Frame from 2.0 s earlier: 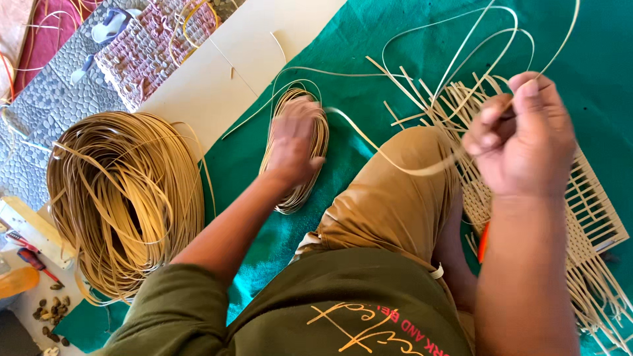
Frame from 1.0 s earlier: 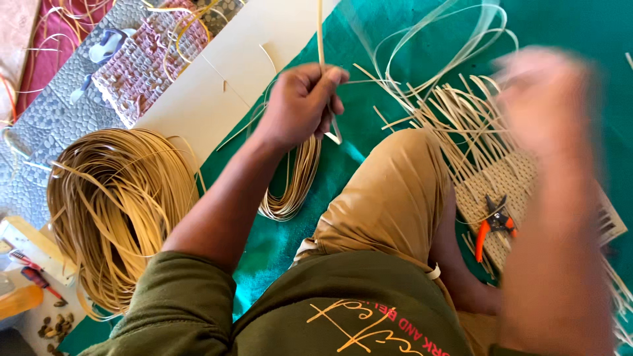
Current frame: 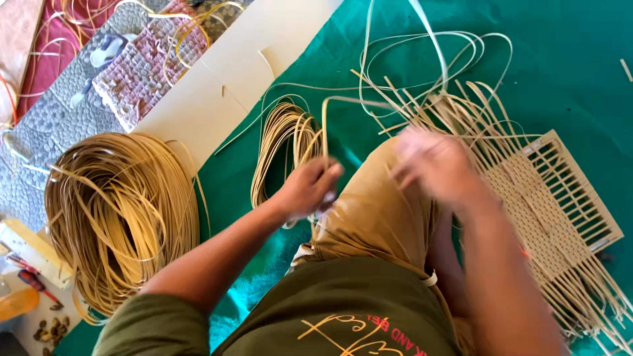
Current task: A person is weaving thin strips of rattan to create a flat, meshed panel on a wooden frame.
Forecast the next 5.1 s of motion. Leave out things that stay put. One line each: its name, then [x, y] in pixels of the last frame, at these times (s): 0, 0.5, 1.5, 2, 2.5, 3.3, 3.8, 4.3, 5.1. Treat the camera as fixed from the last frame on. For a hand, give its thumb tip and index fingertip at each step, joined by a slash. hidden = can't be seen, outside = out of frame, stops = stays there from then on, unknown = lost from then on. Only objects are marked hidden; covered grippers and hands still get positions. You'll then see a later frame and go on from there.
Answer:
long thin rattan strip: [326, 114] [381, 166] hidden hidden [409, 68] [391, 172] [434, 69] [455, 89] [419, 154]
left hand: [341, 168]/[338, 184] [358, 114]/[366, 113] [332, 172]/[312, 148] [362, 174]/[352, 146] [380, 79]/[382, 95] [343, 194]/[335, 200] [414, 90]/[422, 76] [331, 179]/[329, 190] [383, 170]/[385, 165]
right hand: [408, 157]/[399, 154] [433, 141]/[413, 164] unknown

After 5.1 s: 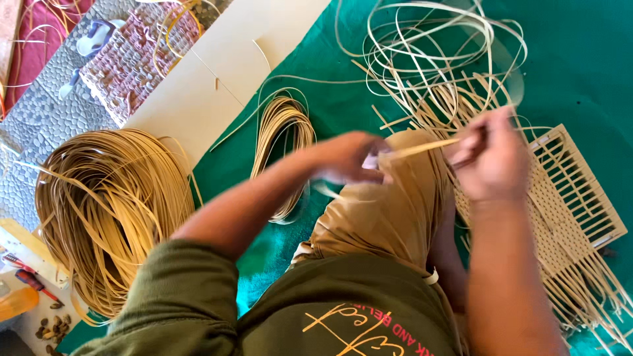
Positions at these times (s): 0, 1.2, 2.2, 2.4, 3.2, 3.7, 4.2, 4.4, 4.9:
long thin rattan strip: [420, 148] [476, 75] [383, 63] [344, 132] [403, 60] [420, 72] [376, 114] [373, 103] [370, 134]
left hand: [382, 165]/[384, 159] [347, 206]/[334, 186] [381, 74]/[385, 79] [340, 6]/[352, 19] [311, 124]/[307, 133] [370, 51]/[383, 58] [383, 32]/[398, 52] [398, 90]/[405, 104] [369, 69]/[382, 79]
right hand: [507, 107]/[477, 125] [601, 63]/[607, 42] [336, 166]/[328, 150] [338, 180]/[324, 194] unknown

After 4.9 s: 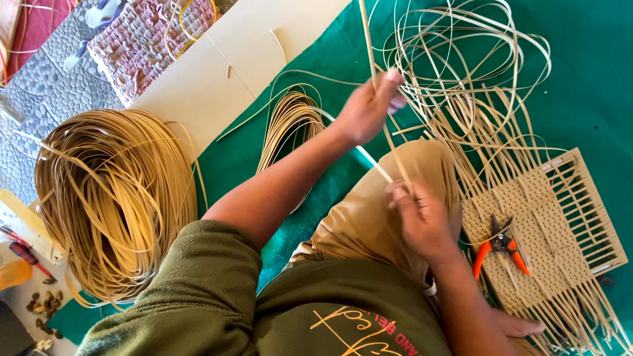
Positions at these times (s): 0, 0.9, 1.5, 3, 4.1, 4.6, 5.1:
long thin rattan strip: [390, 143] [438, 147] [418, 114] [439, 75] [442, 104] [449, 87] [540, 112]
left hand: [396, 77]/[407, 88] [350, 141]/[344, 140] [343, 188]/[344, 191] [262, 63]/[266, 63] [422, 123]/[420, 124] [423, 121]/[447, 103] [509, 143]/[512, 129]
right hand: [395, 191]/[389, 191] [610, 164]/[563, 160] [415, 169]/[408, 160] [530, 110]/[586, 67] [455, 212]/[443, 204] [538, 204]/[538, 205] [632, 193]/[623, 190]

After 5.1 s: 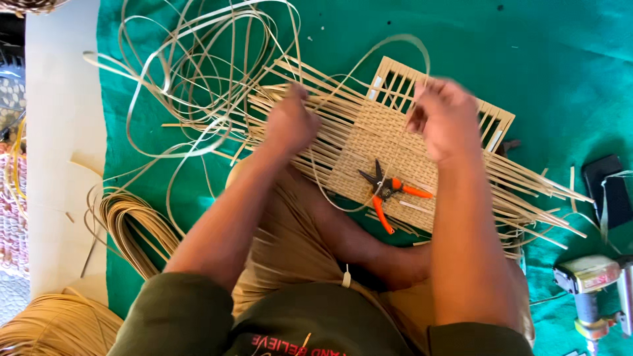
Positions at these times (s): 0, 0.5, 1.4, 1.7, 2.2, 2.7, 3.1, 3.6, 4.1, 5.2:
long thin rattan strip: [297, 74] [227, 69] [406, 100] [406, 100] [400, 97] [403, 97] [410, 99] [413, 101] [415, 101] [420, 106]
left hand: [307, 111]/[303, 96] [290, 6]/outside [357, 90]/[351, 93] [356, 79]/[354, 83] [343, 73]/[341, 77] [349, 78]/[352, 81] [360, 83]/[362, 87] [356, 81]/[358, 82] [348, 79]/[348, 82] [358, 83]/[351, 89]
right hand: [418, 90]/[414, 90] [278, 203]/[272, 183] [462, 131]/[467, 126] [471, 128]/[466, 128] [466, 118]/[463, 131] [468, 120]/[465, 124] [481, 123]/[479, 132] [492, 128]/[484, 133] [501, 133]/[500, 143] [494, 131]/[496, 146]

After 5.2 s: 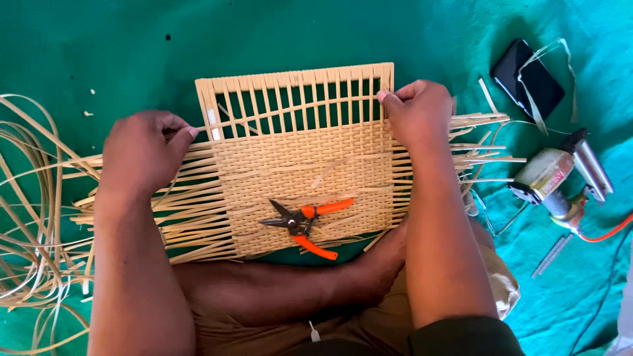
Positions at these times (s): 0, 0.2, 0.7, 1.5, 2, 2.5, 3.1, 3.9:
long thin rattan strip: [282, 111] [283, 110] [285, 109] [280, 109] [304, 110] [303, 111] [298, 111] [300, 131]
left hand: [191, 129]/[190, 138] [190, 129]/[191, 134] [185, 135]/[189, 137] [195, 129]/[200, 129] [228, 150]/[201, 132] [229, 150]/[200, 133] [300, 169]/[285, 117] [288, 165]/[277, 134]
right hand: [380, 90]/[392, 105] [384, 93]/[390, 105] [392, 96]/[389, 107] [388, 97]/[391, 107] [466, 93]/[461, 110] [509, 97]/[501, 108] [333, 128]/[321, 115] [336, 148]/[331, 131]

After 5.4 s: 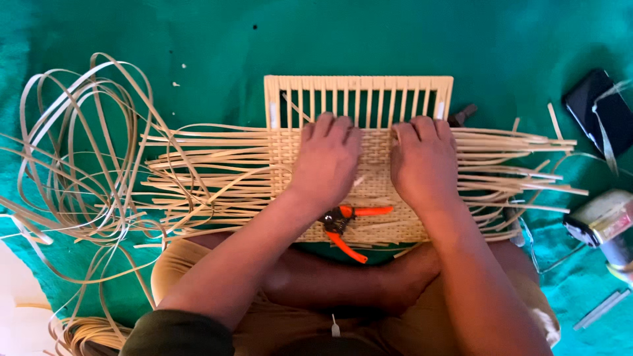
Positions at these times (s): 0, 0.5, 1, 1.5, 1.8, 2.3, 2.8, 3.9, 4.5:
long thin rattan strip: [366, 130] [351, 129] [350, 127] [332, 131] [308, 130] [237, 124] [136, 163] [7, 209] [6, 223]
orange-handled shears: [335, 220] [335, 220] [335, 220] [335, 220] [335, 220] [341, 217] [344, 227] [240, 244] [291, 219]
left hand: [352, 153]/[354, 138] [417, 162]/[422, 133] [441, 174]/[438, 136] [332, 165]/[317, 125] [297, 156]/[302, 132] [196, 124]/[194, 125] [111, 178]/[118, 168] [132, 225]/[126, 198] [195, 199]/[167, 178]
right hand: [396, 146]/[396, 132] [492, 138]/[490, 131] [566, 125]/[606, 126] [565, 112]/[565, 96] [352, 221]/[351, 182] [346, 249]/[354, 205] [349, 252]/[351, 217] [225, 236]/[222, 228] [280, 241]/[300, 215]

